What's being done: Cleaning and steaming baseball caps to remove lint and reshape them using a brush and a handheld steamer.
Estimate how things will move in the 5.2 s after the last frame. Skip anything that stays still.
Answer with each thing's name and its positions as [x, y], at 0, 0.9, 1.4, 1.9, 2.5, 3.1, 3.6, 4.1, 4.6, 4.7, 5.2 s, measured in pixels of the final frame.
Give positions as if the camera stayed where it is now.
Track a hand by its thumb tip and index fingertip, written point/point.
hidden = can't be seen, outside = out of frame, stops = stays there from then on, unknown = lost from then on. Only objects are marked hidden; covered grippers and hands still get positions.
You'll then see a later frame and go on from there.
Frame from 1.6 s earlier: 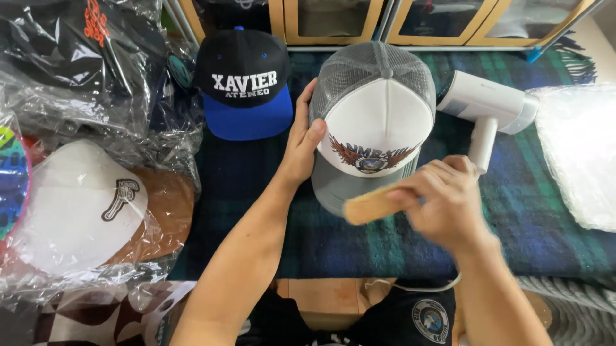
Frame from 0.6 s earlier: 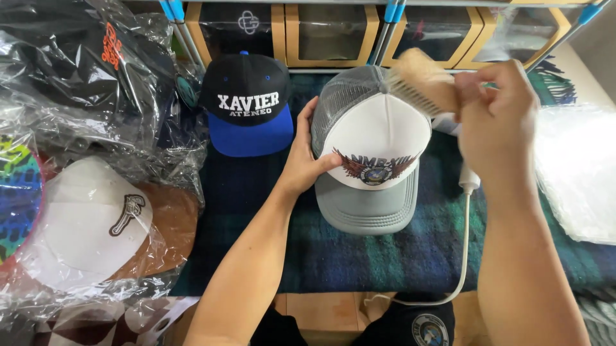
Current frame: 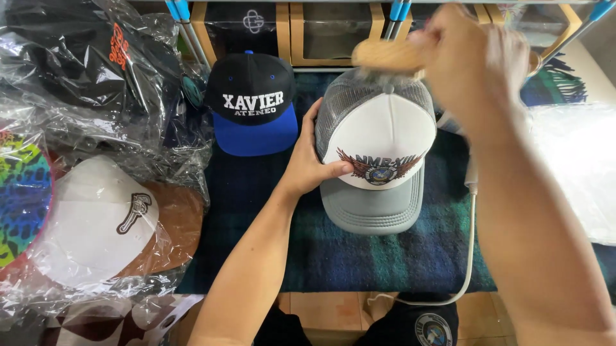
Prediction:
wooden cleaning brush: [399, 57] [428, 166] hidden hidden hidden hidden hidden hidden hidden hidden hidden
white handheld steamer: [456, 125] [456, 125] [529, 109] [507, 184] [410, 243] [393, 237] [494, 198] [495, 201] [488, 218] [485, 228] [515, 212]
left hand: [350, 167]/[322, 100] [357, 172]/[331, 99] [349, 167]/[330, 98] [350, 160]/[328, 94] [350, 159]/[327, 95] [308, 127]/[329, 96] [343, 148]/[329, 96] stops
right hand: [413, 33]/[429, 46] [455, 129]/[458, 127] [488, 158]/[503, 149] [493, 229]/[501, 219] [441, 284]/[466, 282] [432, 287]/[452, 275] [475, 235]/[504, 242] [477, 240]/[504, 252] [475, 256]/[500, 265] [475, 269]/[501, 247] [487, 242]/[501, 218]

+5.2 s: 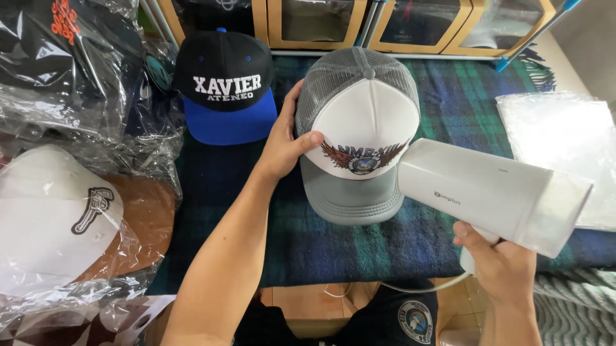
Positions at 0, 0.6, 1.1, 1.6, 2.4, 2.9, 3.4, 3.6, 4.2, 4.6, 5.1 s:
white handheld steamer: [491, 195] [463, 131] [491, 126] [488, 100] [478, 162] [476, 62] [498, 130] [494, 151] [505, 74] [480, 111] [479, 41]
right hand: [461, 226]/[475, 202] [439, 180]/[478, 224] [463, 171]/[462, 193] [462, 155]/[469, 171] [458, 192]/[456, 180] [454, 121]/[474, 122] [472, 169]/[472, 189] [473, 182]/[469, 193] [489, 115]/[489, 115] [479, 138]/[461, 144] [484, 71]/[472, 80]

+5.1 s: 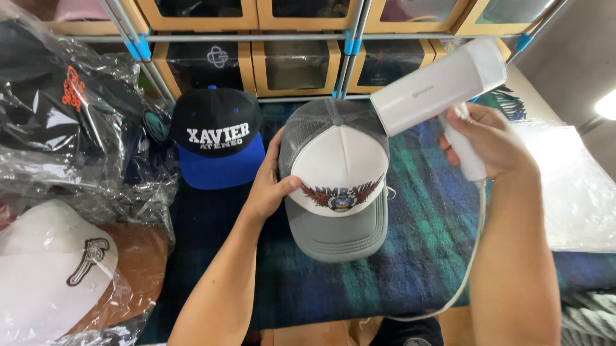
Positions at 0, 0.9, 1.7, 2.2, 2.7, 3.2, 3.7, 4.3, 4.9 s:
white handheld steamer: [440, 87] [425, 118] [435, 131] [440, 134] [445, 173] [440, 107] [334, 118] [241, 246] [291, 120]
left hand: [299, 178]/[290, 126] [296, 186]/[286, 124] [295, 187]/[284, 126] [293, 189]/[286, 126] [290, 185]/[278, 127] [304, 199]/[284, 129] [265, 154]/[286, 127] [224, 142]/[288, 130] [236, 146]/[289, 130]
right hand: [447, 113]/[439, 120] [432, 136]/[422, 146] [431, 166]/[420, 154] [435, 165]/[425, 165] [435, 203]/[428, 200] [442, 156]/[443, 163] [343, 180]/[403, 157] [281, 250]/[284, 237] [315, 177]/[366, 135]

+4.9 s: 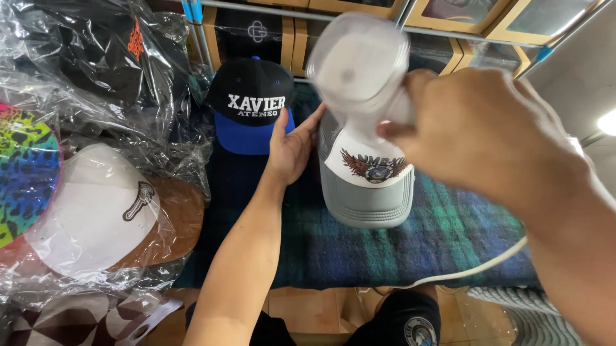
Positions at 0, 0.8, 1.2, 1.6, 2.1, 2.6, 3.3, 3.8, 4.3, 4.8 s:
white handheld steamer: [359, 82] [340, 122] [287, 112] [303, 102] [297, 133] [371, 68] [267, 113] [276, 104] [327, 56] [257, 123]
left hand: [283, 110]/[329, 103] [362, 224]/[330, 159] [298, 163]/[267, 129] [305, 152]/[284, 115] [305, 173]/[302, 175] [362, 127]/[347, 95] [265, 155]/[254, 128] [273, 146]/[264, 121] [312, 104]/[305, 75] [250, 164]/[243, 138]
right hand: [377, 134]/[421, 104] [355, 204]/[382, 131] [422, 132]/[428, 124] [432, 130]/[408, 99] [430, 130]/[401, 104] [431, 129]/[393, 109] [431, 124]/[401, 97] [432, 125]/[401, 100] stops

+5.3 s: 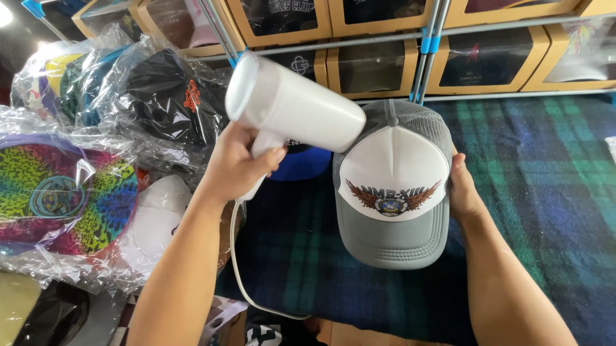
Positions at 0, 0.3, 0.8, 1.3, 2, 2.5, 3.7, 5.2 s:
white handheld steamer: [293, 106] [329, 76] [280, 154] [284, 160] [322, 198] [335, 204] [304, 148] [284, 162]
left hand: [283, 150]/[275, 129] [307, 126]/[313, 80] [274, 192]/[267, 171] [285, 200]/[274, 175] [314, 246]/[300, 227] [330, 257]/[294, 190] [300, 199]/[288, 188] [281, 195]/[276, 180]
right hand: [457, 150]/[425, 123] [457, 155]/[421, 129] [459, 151]/[420, 131] [456, 158]/[417, 138] [461, 156]/[422, 133] [461, 154]/[423, 129] [460, 152]/[426, 123] [455, 147]/[422, 126]

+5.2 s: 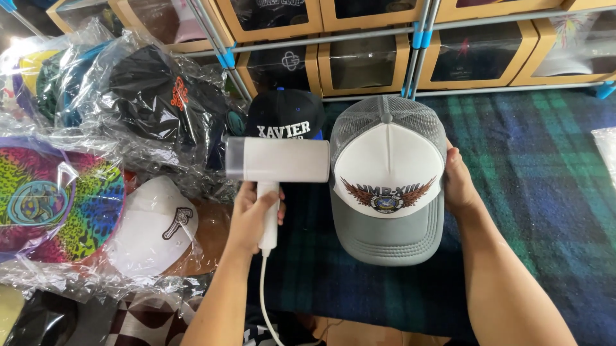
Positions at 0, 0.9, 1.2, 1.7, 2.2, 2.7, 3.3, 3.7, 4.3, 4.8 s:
white handheld steamer: [277, 161] [314, 70] [284, 91] [279, 129] [317, 54] [282, 82] [267, 154] [296, 86] [272, 153] [278, 121]
left hand: [275, 194]/[269, 178] [296, 118]/[294, 81] [274, 130]/[271, 107] [269, 160]/[268, 141] [300, 98]/[301, 57] [279, 125]/[277, 104] [264, 192]/[258, 174] [287, 136]/[279, 108] [274, 188]/[266, 172] [279, 164]/[270, 147]
right hand: [450, 142]/[416, 121] [453, 146]/[417, 120] [452, 144]/[417, 118] [451, 143]/[416, 120] [453, 151]/[431, 137] [450, 156]/[417, 126] [451, 152]/[419, 120] [456, 152]/[422, 120] [455, 150]/[422, 119] [454, 147]/[422, 118]

